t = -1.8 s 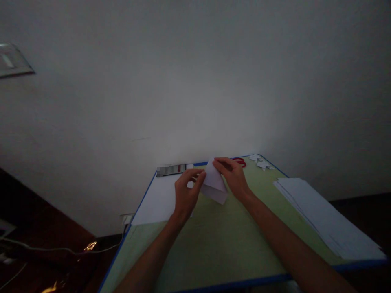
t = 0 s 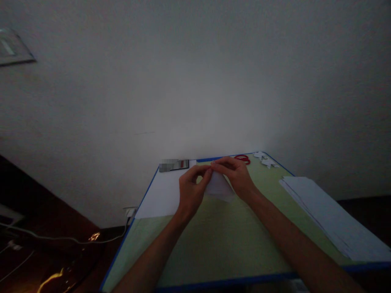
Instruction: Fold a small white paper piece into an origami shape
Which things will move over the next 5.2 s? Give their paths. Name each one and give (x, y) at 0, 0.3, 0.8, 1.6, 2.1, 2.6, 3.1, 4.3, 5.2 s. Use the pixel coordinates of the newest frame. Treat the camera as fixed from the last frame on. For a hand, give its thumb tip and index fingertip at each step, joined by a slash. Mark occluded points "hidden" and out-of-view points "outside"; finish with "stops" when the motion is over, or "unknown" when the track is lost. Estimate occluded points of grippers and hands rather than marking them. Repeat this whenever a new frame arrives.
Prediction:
small folded white paper: (219, 185) (219, 186) (220, 179) (219, 176) (220, 175) (222, 182) (225, 185) (221, 178) (225, 183)
right hand: (212, 166)/(213, 165) (214, 164)/(215, 167) (219, 159)/(218, 158) (213, 165)/(215, 153) (214, 165)/(215, 156) (218, 161)/(218, 164) (237, 146)/(232, 151) (220, 157)/(218, 167) (227, 150)/(225, 156)

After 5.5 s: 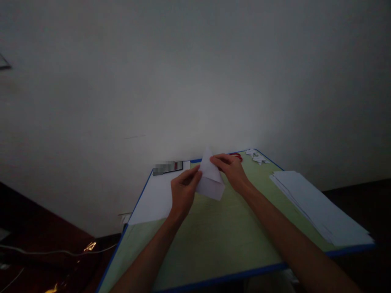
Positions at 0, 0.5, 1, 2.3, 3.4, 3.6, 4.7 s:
left hand: (203, 173)/(200, 166) (195, 168)/(200, 168) (207, 174)/(203, 168) (199, 169)/(195, 164) (199, 171)/(195, 163) (199, 172)/(196, 163) (207, 176)/(206, 169)

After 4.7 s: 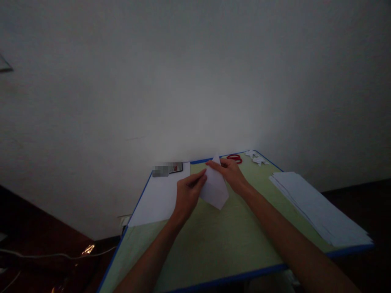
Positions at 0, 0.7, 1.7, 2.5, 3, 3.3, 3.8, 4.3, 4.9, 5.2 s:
small folded white paper: (215, 185) (214, 184) (198, 185) (209, 177) (211, 177) (213, 181) (210, 190) (208, 193) stops
left hand: (207, 177)/(206, 170) (205, 175)/(204, 169) (182, 163)/(183, 165) (202, 175)/(202, 176) (204, 176)/(203, 175) (204, 177)/(203, 179) (201, 173)/(200, 179) (196, 173)/(194, 178) (195, 172)/(193, 172) (194, 171)/(195, 175)
right hand: (210, 161)/(210, 167) (213, 161)/(213, 164) (209, 178)/(212, 181) (207, 168)/(206, 168) (209, 164)/(208, 168) (208, 168)/(208, 168) (202, 175)/(203, 179) (200, 177)/(201, 182) stops

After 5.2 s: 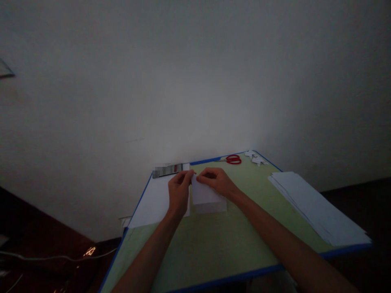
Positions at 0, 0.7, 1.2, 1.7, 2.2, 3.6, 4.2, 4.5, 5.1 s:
small folded white paper: (206, 195) (193, 190) (192, 184) (198, 172) (200, 170) (212, 186) (209, 188) (207, 187) (206, 182)
left hand: (192, 172)/(194, 176) (177, 166)/(178, 169) (176, 166)/(174, 169) (192, 172)/(192, 174) (203, 179)/(196, 166) (203, 180)/(202, 176) (207, 183)/(205, 172) (202, 179)/(206, 171) (202, 176)/(204, 169)
right hand: (197, 179)/(198, 181) (203, 182)/(207, 185) (206, 175)/(208, 178) (210, 165)/(209, 168) (202, 174)/(200, 160) (219, 170)/(218, 166) (211, 170)/(210, 170) (212, 164)/(206, 169) (211, 173)/(210, 167)

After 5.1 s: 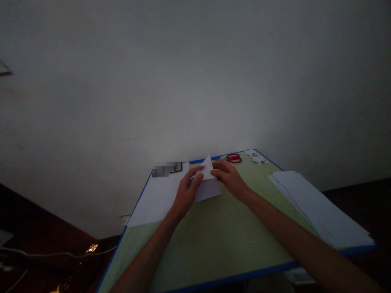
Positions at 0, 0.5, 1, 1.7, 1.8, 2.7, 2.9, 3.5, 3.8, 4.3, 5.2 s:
small folded white paper: (207, 181) (207, 180) (206, 181) (210, 185) (211, 186) (206, 187) (204, 184) (202, 182) (202, 182) (200, 184) (198, 183)
left hand: (203, 175)/(205, 168) (209, 181)/(203, 166) (208, 180)/(203, 166) (212, 190)/(202, 165) (211, 191)/(202, 165) (196, 173)/(202, 163) (199, 173)/(191, 161) (199, 174)/(191, 161) (199, 174)/(191, 161) (195, 171)/(193, 164) (194, 169)/(191, 166)
right hand: (211, 172)/(211, 166) (208, 171)/(203, 172) (210, 165)/(201, 171) (204, 174)/(212, 167) (204, 174)/(213, 164) (206, 174)/(205, 167) (208, 171)/(207, 169) (208, 176)/(206, 170) (208, 176)/(205, 172) (206, 177)/(205, 174) (207, 177)/(202, 175)

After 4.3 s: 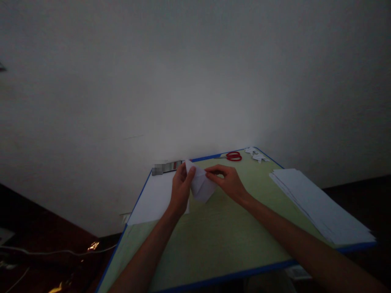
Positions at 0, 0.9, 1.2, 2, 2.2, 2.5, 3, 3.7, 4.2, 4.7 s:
small folded white paper: (200, 182) (198, 181) (197, 182) (196, 185) (195, 185) (193, 186) (196, 184) (199, 181) (203, 177) (205, 173)
left hand: (195, 169)/(193, 162) (194, 167)/(191, 164) (193, 167)/(190, 165) (186, 164)/(189, 163) (184, 162)/(187, 163) (180, 162)/(184, 163) (182, 163)/(184, 163) (189, 165)/(190, 165) (199, 170)/(198, 175) (201, 171)/(199, 179)
right hand: (207, 174)/(205, 171) (207, 174)/(202, 173) (205, 177)/(201, 175) (204, 179)/(203, 178) (203, 180)/(201, 179) (201, 182)/(200, 182) (204, 180)/(197, 174) (206, 174)/(201, 168) (210, 169)/(206, 164) (213, 167)/(209, 161)

